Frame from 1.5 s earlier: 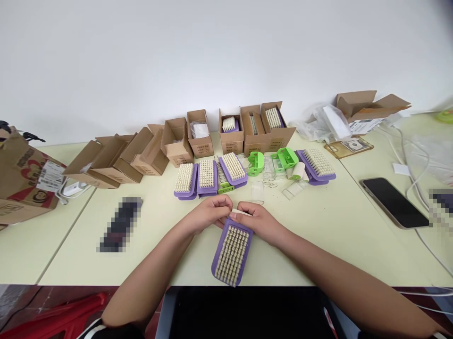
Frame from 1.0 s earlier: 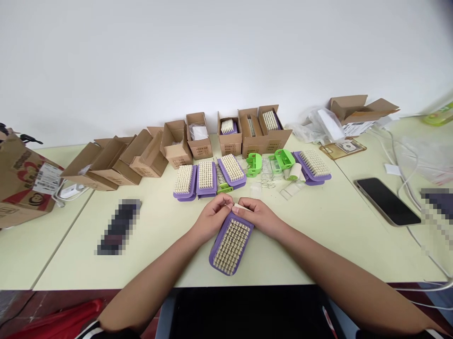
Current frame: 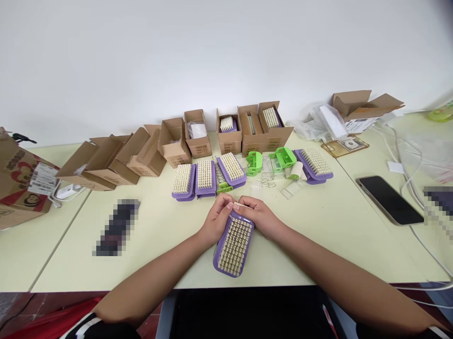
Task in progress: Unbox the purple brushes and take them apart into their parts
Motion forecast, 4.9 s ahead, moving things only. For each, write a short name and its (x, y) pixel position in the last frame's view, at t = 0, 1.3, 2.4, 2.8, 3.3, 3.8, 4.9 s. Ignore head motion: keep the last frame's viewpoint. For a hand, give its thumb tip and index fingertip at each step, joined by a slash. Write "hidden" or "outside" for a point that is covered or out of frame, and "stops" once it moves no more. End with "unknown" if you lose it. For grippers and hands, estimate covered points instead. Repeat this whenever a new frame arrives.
purple brush with cream bristles: (234, 245) (232, 245) (240, 250) (239, 242) (239, 230) (214, 209) (227, 222)
cream roller: (240, 206) (237, 209) (243, 206) (242, 198) (286, 178) (260, 179) hidden
green plastic end cap: hidden (212, 250) (220, 259) (223, 249) (225, 238) (228, 229) (242, 238)
left hand: (232, 202)/(233, 207) (235, 214)/(233, 206) (236, 221)/(232, 212) (235, 215)/(236, 203) (229, 207)/(232, 198) (205, 188)/(213, 185) (221, 201)/(221, 190)
right hand: (232, 206)/(247, 213) (236, 205)/(245, 214) (238, 198)/(249, 209) (241, 197)/(244, 205) (288, 171)/(281, 179) (256, 186)/(257, 174) (250, 195)/(245, 193)

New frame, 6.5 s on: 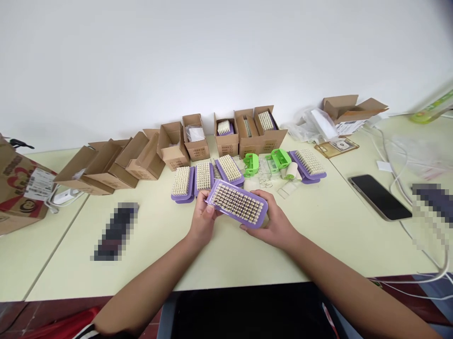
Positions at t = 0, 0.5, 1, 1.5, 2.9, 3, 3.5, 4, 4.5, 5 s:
purple brush with cream bristles: (237, 203) (239, 200) (236, 201) (236, 200) (218, 185) (219, 187) (220, 189) (221, 191) (224, 193) (224, 194)
green plastic end cap: (251, 223) (260, 210) (257, 215) (255, 215) (270, 204) (267, 204) (276, 187) (285, 180) (274, 190) (276, 194)
left hand: (212, 202)/(212, 197) (229, 210)/(219, 185) (227, 208)/(216, 184) (227, 209)/(216, 186) (203, 189)/(201, 179) (203, 190)/(201, 181) (206, 192)/(201, 181) (206, 192)/(202, 182) (209, 193)/(206, 184) (210, 193)/(207, 185)
right hand: (243, 226)/(250, 193) (251, 214)/(246, 193) (251, 216)/(248, 187) (251, 217)/(249, 184) (270, 209)/(270, 179) (267, 209)/(267, 180) (271, 194)/(275, 175) (275, 185)/(284, 170) (268, 192)/(274, 178) (265, 194)/(271, 175)

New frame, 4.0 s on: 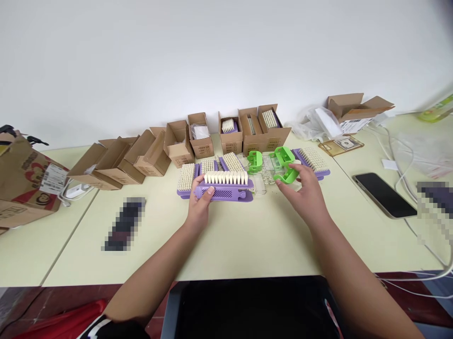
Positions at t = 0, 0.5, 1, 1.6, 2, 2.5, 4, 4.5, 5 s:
purple brush with cream bristles: (225, 186) (228, 188) (228, 189) (241, 193) (251, 190) (259, 192) (310, 171) (309, 170) (302, 172)
green plastic end cap: (287, 175) (276, 186) (279, 188) (282, 190) stops
small green clip with spring: hidden hidden hidden hidden hidden hidden (233, 202) (224, 192) (159, 174)
left hand: (211, 187)/(207, 178) (214, 187)/(210, 180) (215, 188)/(211, 181) (230, 200)/(221, 184) (238, 202)/(231, 186) (234, 195)/(240, 192) (231, 198)/(235, 192) (220, 188)/(224, 182) (156, 172)/(152, 168)
right hand: (278, 182)/(286, 167) (270, 189)/(276, 175) (267, 190)/(274, 172) (254, 210)/(256, 177) (263, 198)/(268, 173) (270, 202)/(280, 173) (339, 173)/(322, 157) (338, 168)/(319, 156) (331, 168)/(313, 160)

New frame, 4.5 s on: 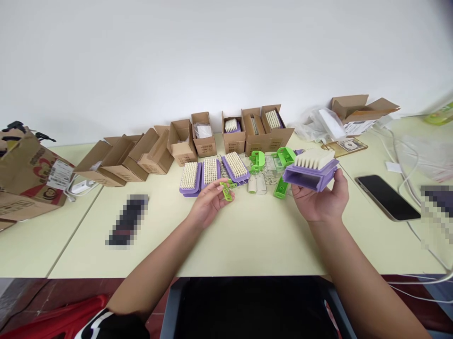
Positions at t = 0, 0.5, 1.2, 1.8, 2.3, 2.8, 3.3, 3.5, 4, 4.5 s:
purple brush with cream bristles: (311, 170) (303, 172) (299, 176) (297, 177) (285, 179) (259, 193) (193, 175) (169, 169) (171, 174) (173, 175)
small green clip with spring: (226, 191) (162, 171) (204, 167) (225, 174) (226, 180) (223, 173) stops
left hand: (223, 186)/(226, 180) (160, 169)/(156, 165) (214, 169)/(211, 165) (224, 176)/(225, 174) (240, 187)/(239, 178) (266, 221)/(252, 176) unknown
right hand: (340, 169)/(322, 157) (333, 169)/(316, 160) (331, 169)/(313, 161) (328, 169)/(309, 163) (317, 171)/(300, 165) (290, 187)/(274, 177) (302, 182)/(277, 180) (333, 173)/(312, 172) (324, 172)/(311, 174) (319, 172)/(305, 175)

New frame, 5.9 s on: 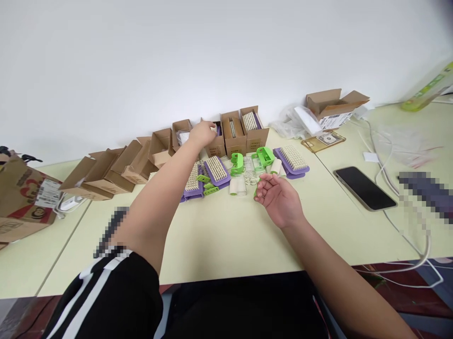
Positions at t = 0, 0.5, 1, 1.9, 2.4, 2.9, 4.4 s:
purple brush with cream bristles: (215, 129) hidden hidden (208, 114) (205, 114) (207, 119) (207, 125)
right hand: (273, 175)/(264, 178) (269, 175)/(261, 180) (269, 176)/(262, 180) (273, 176)/(263, 178) (267, 178)/(258, 181) (215, 179)/(209, 169) (215, 149)/(217, 138)

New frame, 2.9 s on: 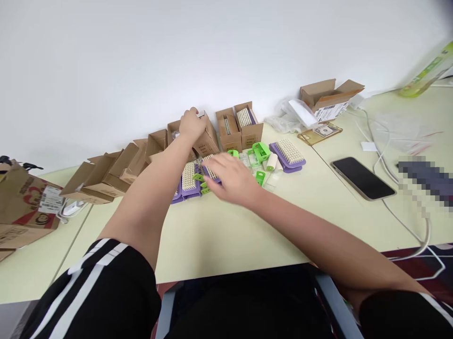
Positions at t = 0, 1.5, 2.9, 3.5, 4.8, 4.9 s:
purple brush with cream bristles: (200, 117) (200, 122) (212, 189) (216, 184) (208, 212) (208, 213)
left hand: (205, 117)/(201, 112) (204, 106)/(197, 104) (188, 196)/(180, 182) (198, 200)/(188, 179) (208, 224)/(214, 189) (209, 224)/(215, 190)
right hand: (208, 176)/(203, 165) (210, 146)/(212, 135) (225, 199)/(224, 176) (232, 189)/(233, 164) (221, 218)/(218, 202) (222, 217)/(218, 204)

